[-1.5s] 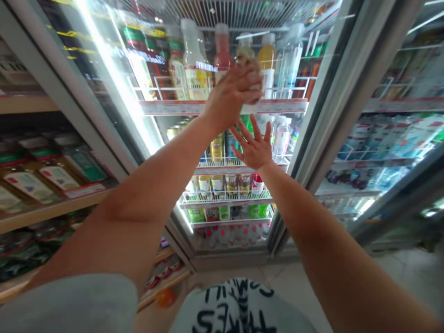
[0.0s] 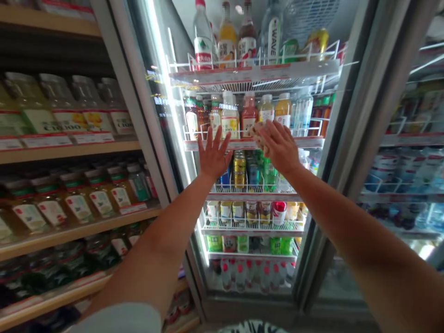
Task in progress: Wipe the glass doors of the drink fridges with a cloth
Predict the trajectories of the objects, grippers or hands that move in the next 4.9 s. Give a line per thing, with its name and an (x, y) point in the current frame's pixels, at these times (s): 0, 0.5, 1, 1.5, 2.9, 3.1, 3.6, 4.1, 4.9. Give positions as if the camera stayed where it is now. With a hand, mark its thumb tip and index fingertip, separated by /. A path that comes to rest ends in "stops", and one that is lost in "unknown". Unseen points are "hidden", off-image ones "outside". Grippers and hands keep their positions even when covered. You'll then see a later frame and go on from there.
beige patterned cleaning cloth: (262, 135) (251, 144) (234, 153) (251, 116) (256, 102) (235, 151) (255, 116) (242, 118) (231, 125)
right hand: (263, 148)/(255, 132) (254, 154)/(247, 139) (247, 152)/(234, 143) (254, 135)/(246, 119) (255, 122)/(250, 107) (246, 151)/(233, 143) (258, 132)/(250, 120) (238, 138)/(228, 135) (238, 124)/(229, 119)

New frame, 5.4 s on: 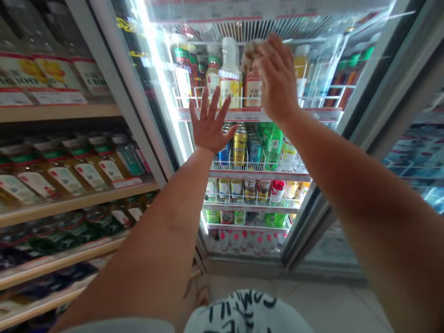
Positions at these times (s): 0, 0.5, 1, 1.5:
beige patterned cleaning cloth: (255, 56) (259, 83) (239, 121) (247, 89)
right hand: (255, 75)/(246, 69) (258, 106)/(244, 101) (248, 120)/(238, 119) (250, 100)/(240, 97)

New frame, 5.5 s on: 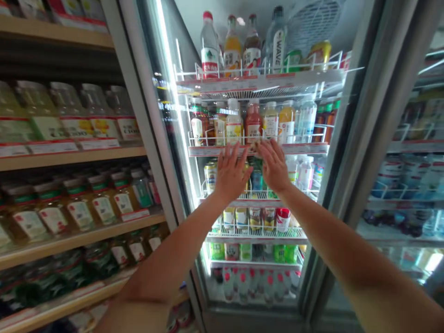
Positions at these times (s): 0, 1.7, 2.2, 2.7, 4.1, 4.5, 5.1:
beige patterned cleaning cloth: (259, 148) (268, 155) (265, 155) (263, 157) (259, 172) (256, 169) (285, 152)
left hand: (249, 165)/(247, 145) (264, 171)/(268, 157) (264, 171)/(268, 157) (259, 172)/(265, 159) (252, 173)/(251, 157) stops

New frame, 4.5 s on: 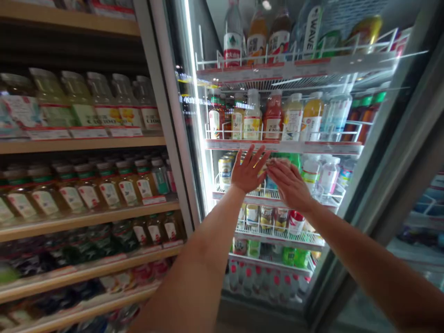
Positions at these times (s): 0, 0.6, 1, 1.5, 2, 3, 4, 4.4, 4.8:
beige patterned cleaning cloth: (274, 166) (310, 149) (311, 146) (284, 174) (310, 157) (284, 177) (305, 151) (302, 150) (290, 144)
right hand: (282, 175)/(272, 162) (299, 171)/(299, 154) (298, 170)/(302, 153) (290, 182)/(287, 170) (300, 176)/(304, 163) (291, 182)/(279, 169) (298, 170)/(290, 154) (297, 169)/(287, 154) (291, 160)/(282, 143)

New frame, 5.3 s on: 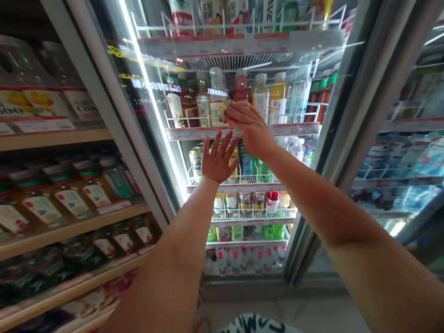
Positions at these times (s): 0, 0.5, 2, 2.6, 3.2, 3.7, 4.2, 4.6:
beige patterned cleaning cloth: (232, 110) (244, 101) (249, 161) (232, 158) (235, 168) (222, 155) (241, 159) (242, 162)
left hand: (239, 156)/(237, 138) (238, 156)/(238, 138) (238, 157)/(238, 138) (233, 159)/(237, 144) (241, 178)/(244, 166) (228, 172)/(237, 157) (233, 166)/(243, 153) (235, 166)/(248, 155)
right hand: (238, 125)/(220, 113) (246, 124)/(230, 109) (257, 169)/(243, 160) (234, 166)/(231, 146) (248, 172)/(249, 154) stops

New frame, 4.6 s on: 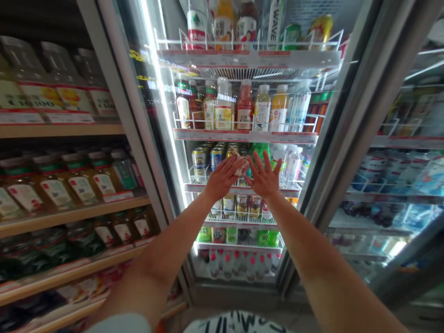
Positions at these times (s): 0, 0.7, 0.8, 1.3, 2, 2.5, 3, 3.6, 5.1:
beige patterned cleaning cloth: (239, 164) (227, 149) (213, 127) (206, 114) (238, 123) (218, 95) (245, 112) (241, 115) (226, 134)
left hand: (232, 167)/(245, 158) (219, 152)/(228, 146) (215, 144)/(222, 135) (220, 142)/(221, 120) (236, 142)/(243, 120) (237, 124)/(241, 100) (242, 128)/(248, 107) (239, 134)/(244, 112) (228, 154)/(233, 136)
right hand: (243, 174)/(246, 157) (251, 140)/(257, 119) (249, 135)/(256, 114) (249, 137)/(255, 115) stops

